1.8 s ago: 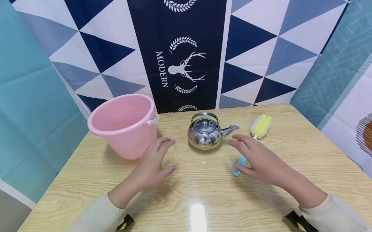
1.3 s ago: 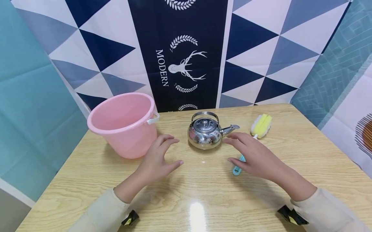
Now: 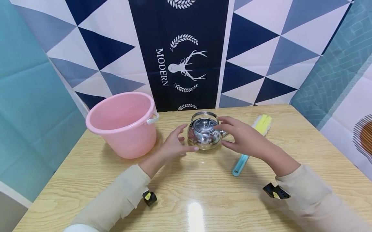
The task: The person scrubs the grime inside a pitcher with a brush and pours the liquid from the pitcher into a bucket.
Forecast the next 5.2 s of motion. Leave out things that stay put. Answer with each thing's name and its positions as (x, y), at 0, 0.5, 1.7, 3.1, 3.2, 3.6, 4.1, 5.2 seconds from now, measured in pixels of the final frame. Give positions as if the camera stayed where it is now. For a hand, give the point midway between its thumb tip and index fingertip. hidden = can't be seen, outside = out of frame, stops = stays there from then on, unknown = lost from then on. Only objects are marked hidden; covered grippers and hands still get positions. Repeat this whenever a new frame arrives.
round steel teapot lid: (205, 125) (205, 125) (203, 125) (202, 126) (202, 126) (204, 126) (205, 128) (212, 157)
right hand: (223, 136) (221, 132) (211, 126) (208, 124) (208, 123) (210, 123) (211, 130) (218, 159)

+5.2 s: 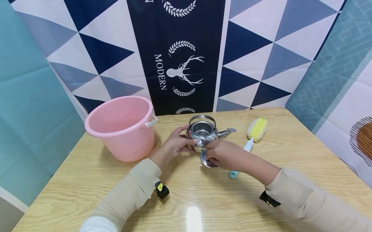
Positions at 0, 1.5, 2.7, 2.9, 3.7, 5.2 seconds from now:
round steel teapot lid: (209, 159) (207, 173) stops
right hand: (215, 161) (212, 176) (213, 150) (211, 145) (205, 140) (212, 133)

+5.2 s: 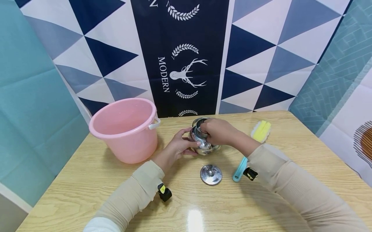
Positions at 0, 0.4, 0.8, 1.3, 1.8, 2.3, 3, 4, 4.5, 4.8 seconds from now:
perforated steel strainer basket: (202, 128) (202, 127) (204, 127) (209, 130) (215, 137) (223, 147) (224, 158) stops
right hand: (215, 136) (214, 134) (216, 137) (222, 140) (229, 148) (236, 158) (241, 165) (238, 164) (249, 160) (252, 159)

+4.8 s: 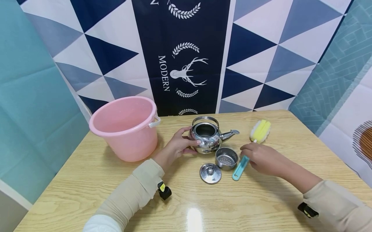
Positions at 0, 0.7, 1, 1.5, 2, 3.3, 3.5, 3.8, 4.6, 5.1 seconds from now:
yellow sponge brush with teal handle: (252, 146) (253, 147) (253, 145) (258, 130) (276, 115) (257, 100) (248, 97) (237, 90) (217, 104) (212, 111)
right hand: (252, 159) (251, 164) (251, 160) (259, 136) (285, 106) (270, 78) (260, 74) (252, 68) (226, 90) (216, 105)

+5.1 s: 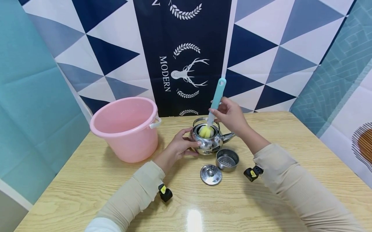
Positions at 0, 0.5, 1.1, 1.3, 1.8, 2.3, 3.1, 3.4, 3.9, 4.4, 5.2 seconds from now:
right hand: (217, 106) (212, 109) (211, 112) stops

